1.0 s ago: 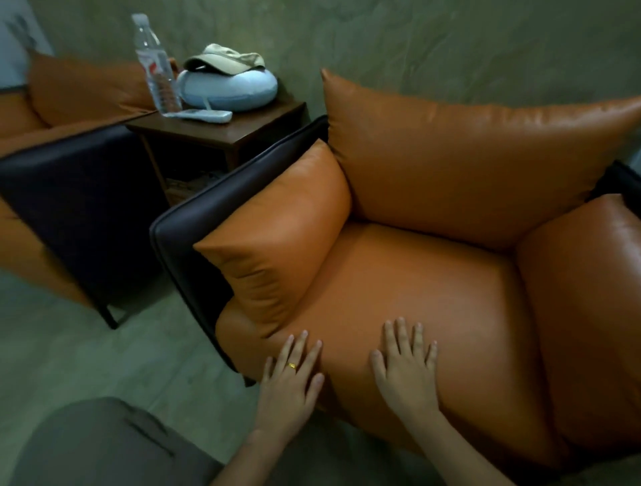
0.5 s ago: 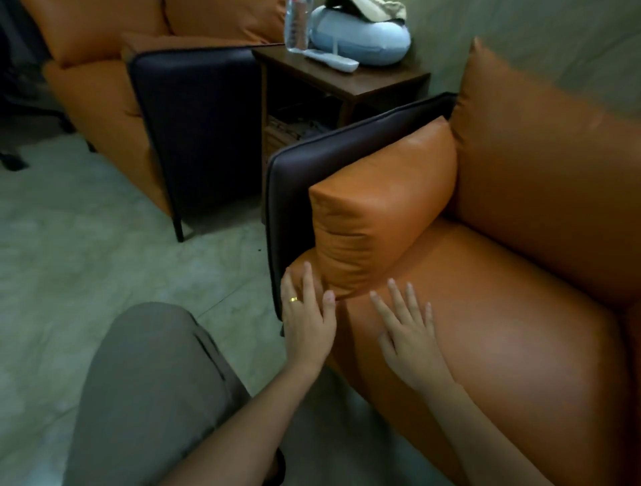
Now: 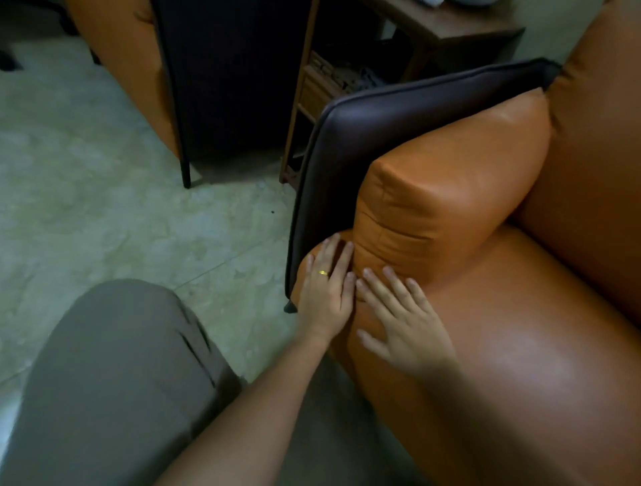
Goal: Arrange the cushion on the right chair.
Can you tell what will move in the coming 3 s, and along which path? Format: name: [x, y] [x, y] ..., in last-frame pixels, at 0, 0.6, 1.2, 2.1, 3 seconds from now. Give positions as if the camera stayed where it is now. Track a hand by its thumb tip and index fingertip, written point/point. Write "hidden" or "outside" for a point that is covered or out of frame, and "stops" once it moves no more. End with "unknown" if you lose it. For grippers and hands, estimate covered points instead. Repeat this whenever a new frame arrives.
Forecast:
orange leather seat cushion: [511, 356] [511, 356] [539, 386] [556, 375] [545, 370]
left hand: [350, 271]/[349, 245] [345, 269]/[345, 244] [418, 364]/[418, 327] [425, 340]/[439, 325] [472, 401]/[499, 366]
right hand: [364, 328]/[366, 280] [364, 326]/[371, 279] [432, 418]/[444, 369] [426, 407]/[439, 362] [509, 437]/[544, 432]

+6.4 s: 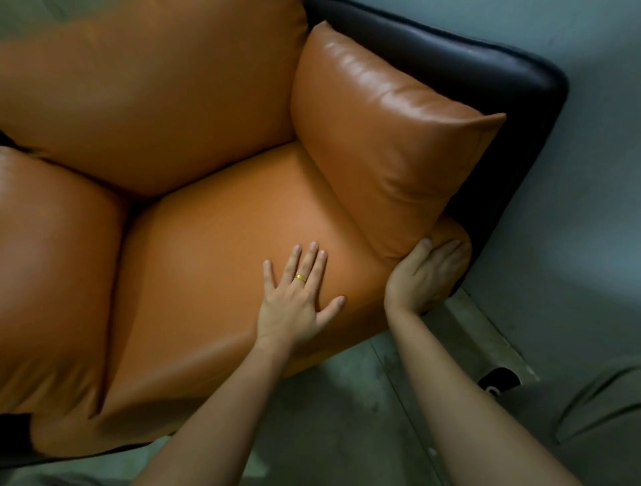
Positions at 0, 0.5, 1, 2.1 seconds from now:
orange leather seat cushion: [245, 276] [235, 265] [237, 268] [232, 253]
left hand: [341, 294]/[321, 252] [338, 294]/[319, 253] [339, 295]/[322, 254] [252, 323]/[233, 286]

